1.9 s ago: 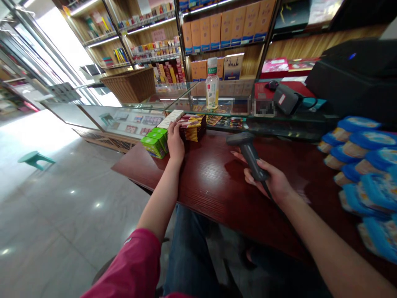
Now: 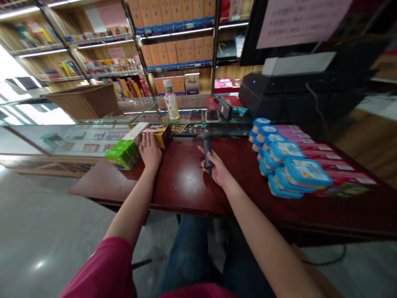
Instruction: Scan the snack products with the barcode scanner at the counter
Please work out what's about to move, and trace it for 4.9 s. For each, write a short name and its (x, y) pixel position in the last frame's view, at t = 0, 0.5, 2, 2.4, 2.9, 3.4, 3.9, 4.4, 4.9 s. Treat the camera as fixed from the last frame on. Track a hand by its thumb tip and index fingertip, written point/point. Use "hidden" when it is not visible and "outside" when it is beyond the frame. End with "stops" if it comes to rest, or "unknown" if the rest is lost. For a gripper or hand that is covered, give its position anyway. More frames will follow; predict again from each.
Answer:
black barcode scanner: (207, 146) (276, 165) (210, 145) (207, 144) (207, 144) (210, 145) stops
rectangular blue-lidded snack tub: (306, 175) (306, 175) (188, 143) (183, 141) (183, 141) (183, 150) (172, 153) (148, 151) (147, 150)
left hand: (156, 148)/(152, 133) (243, 167)/(247, 147) (186, 143)/(186, 140) (180, 141)/(179, 138) (181, 142)/(180, 139) (187, 156)/(183, 144) (173, 159)/(175, 153) (151, 157)/(152, 150) (152, 156)/(149, 146)
right hand: (206, 153)/(202, 148) (270, 187)/(268, 162) (212, 153)/(206, 148) (212, 149)/(203, 149) (211, 149)/(204, 148) (215, 149)/(207, 148) (213, 150)/(206, 149) (213, 150)/(205, 149) (213, 154)/(208, 151)

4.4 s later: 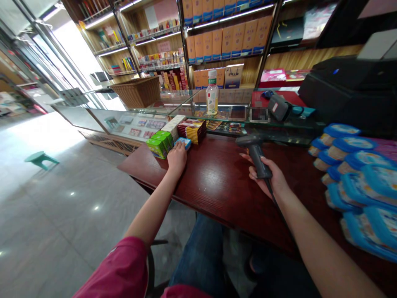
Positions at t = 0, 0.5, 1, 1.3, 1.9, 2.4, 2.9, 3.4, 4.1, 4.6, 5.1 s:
black barcode scanner: (255, 151) (259, 153) (384, 215) outside (352, 197) (243, 143) (239, 148) (241, 148) (245, 150) (246, 150) (265, 158)
rectangular blue-lidded snack tub: (380, 229) (380, 229) (380, 229) outside (263, 153) (209, 132) (212, 137) (210, 138) (201, 151) (195, 146) (195, 144)
left hand: (185, 150)/(187, 143) (186, 149)/(185, 139) (287, 189)/(297, 165) outside (261, 161)/(259, 149) (204, 129)/(209, 129) (208, 129)/(216, 134) (214, 135)/(213, 135) (198, 157)/(204, 150) (195, 151)/(198, 144) (215, 158)/(217, 143)
right hand: (259, 157)/(249, 154) (261, 162)/(253, 156) (357, 245)/(355, 221) outside (329, 221)/(321, 201) (241, 154)/(237, 146) (231, 154)/(234, 155) (234, 153)/(237, 154) (238, 154)/(240, 154) (238, 154)/(241, 154) (255, 171)/(259, 163)

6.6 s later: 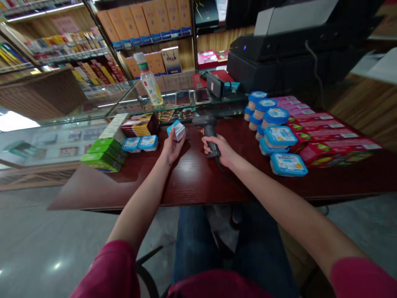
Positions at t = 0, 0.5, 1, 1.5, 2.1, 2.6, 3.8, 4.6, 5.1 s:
black barcode scanner: (210, 131) (199, 134) (204, 132) (204, 134) (203, 134) (204, 135) (309, 146) (232, 133) (202, 131)
rectangular blue-lidded snack tub: (177, 131) (175, 130) (175, 132) (132, 143) (126, 140) stops
rectangular blue-lidded snack tub: (280, 137) (280, 137) (280, 137) (280, 137) (280, 137) (280, 137) (275, 135) (196, 126) (174, 122)
left hand: (175, 126)/(179, 127) (176, 126)/(178, 126) (176, 130)/(176, 128) (142, 145)/(126, 140) (139, 140)/(125, 136) (127, 147)/(131, 137) (271, 147)/(270, 123) (196, 125)/(190, 121) (169, 122)/(173, 122)
right hand: (204, 138)/(206, 135) (194, 140)/(194, 137) (198, 138)/(200, 135) (198, 141)/(199, 137) (197, 141)/(198, 137) (198, 140)/(199, 138) (290, 157)/(291, 150) (222, 143)/(224, 136) (195, 138)/(196, 132)

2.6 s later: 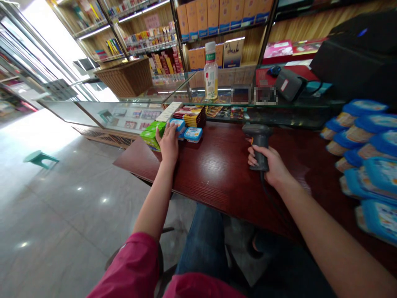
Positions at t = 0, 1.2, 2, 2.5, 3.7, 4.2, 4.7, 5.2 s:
black barcode scanner: (261, 142) outside (306, 150) (259, 136) (265, 134) (265, 135) (262, 136) (273, 136)
rectangular blue-lidded snack tub: (381, 176) (380, 170) (247, 129) (224, 119) (228, 135) (197, 117) (192, 127) (193, 125)
left hand: (176, 133)/(180, 125) (369, 187)/(385, 152) (250, 128)/(243, 122) (219, 118)/(223, 119) (228, 145)/(229, 128) (201, 127)/(201, 115) (195, 134)/(199, 125) (201, 133)/(198, 121)
right hand: (251, 146)/(251, 143) outside (286, 159)/(289, 150) (247, 143)/(249, 136) (254, 140)/(257, 135) (253, 141)/(257, 135) (250, 143)/(253, 136) (257, 144)/(264, 139)

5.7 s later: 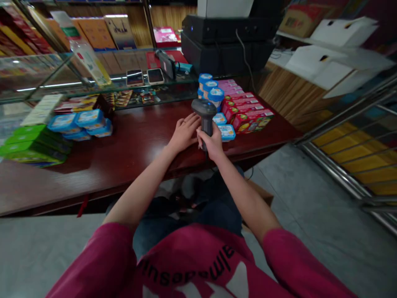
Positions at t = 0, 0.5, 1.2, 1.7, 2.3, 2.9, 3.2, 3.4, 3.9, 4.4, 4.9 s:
black barcode scanner: (206, 118) (229, 123) (170, 108) (161, 115) (162, 117) (168, 113) (166, 112) (164, 115) (163, 114) (166, 109) (223, 116)
rectangular blue-lidded snack tub: (226, 132) (207, 135) (140, 116) (129, 113) (130, 115) (139, 123) (102, 111) (57, 111) (52, 118) stops
left hand: (200, 136)/(203, 121) (206, 143)/(209, 131) (142, 118)/(140, 112) (119, 107)/(135, 109) (127, 110)/(128, 111) (146, 131)/(138, 119) (113, 121)/(99, 105) (74, 118)/(52, 105) (67, 122)/(51, 111) (117, 117)/(101, 97) (213, 128)/(216, 115)
right hand: (194, 128)/(202, 124) (215, 130)/(221, 124) (164, 114)/(167, 112) (158, 122)/(157, 118) (157, 124)/(157, 121) (163, 118)/(163, 116) (162, 120)/(161, 117) (160, 121)/(160, 118) (161, 122)/(160, 119) (170, 122)/(165, 112) (213, 136)/(218, 116)

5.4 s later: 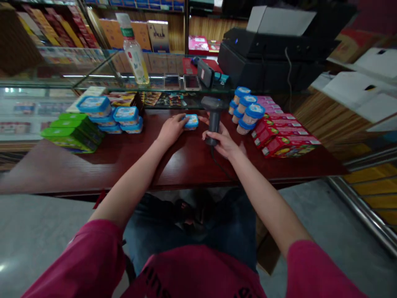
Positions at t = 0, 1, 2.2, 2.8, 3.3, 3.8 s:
black barcode scanner: (213, 116) (195, 113) (195, 114) (196, 113) (190, 119) (197, 114)
rectangular blue-lidded snack tub: (190, 122) (165, 112) (168, 114) (163, 107) (123, 102) (122, 103)
left hand: (187, 130)/(191, 120) (170, 120)/(158, 107) (166, 114)/(163, 110) (164, 119)/(164, 110) (129, 113)/(127, 104) (139, 113)/(129, 99)
right hand: (207, 134)/(211, 115) (192, 119)/(191, 118) (194, 121)/(190, 116) (196, 120)/(191, 117) (192, 125)/(184, 122) (195, 122)/(190, 117)

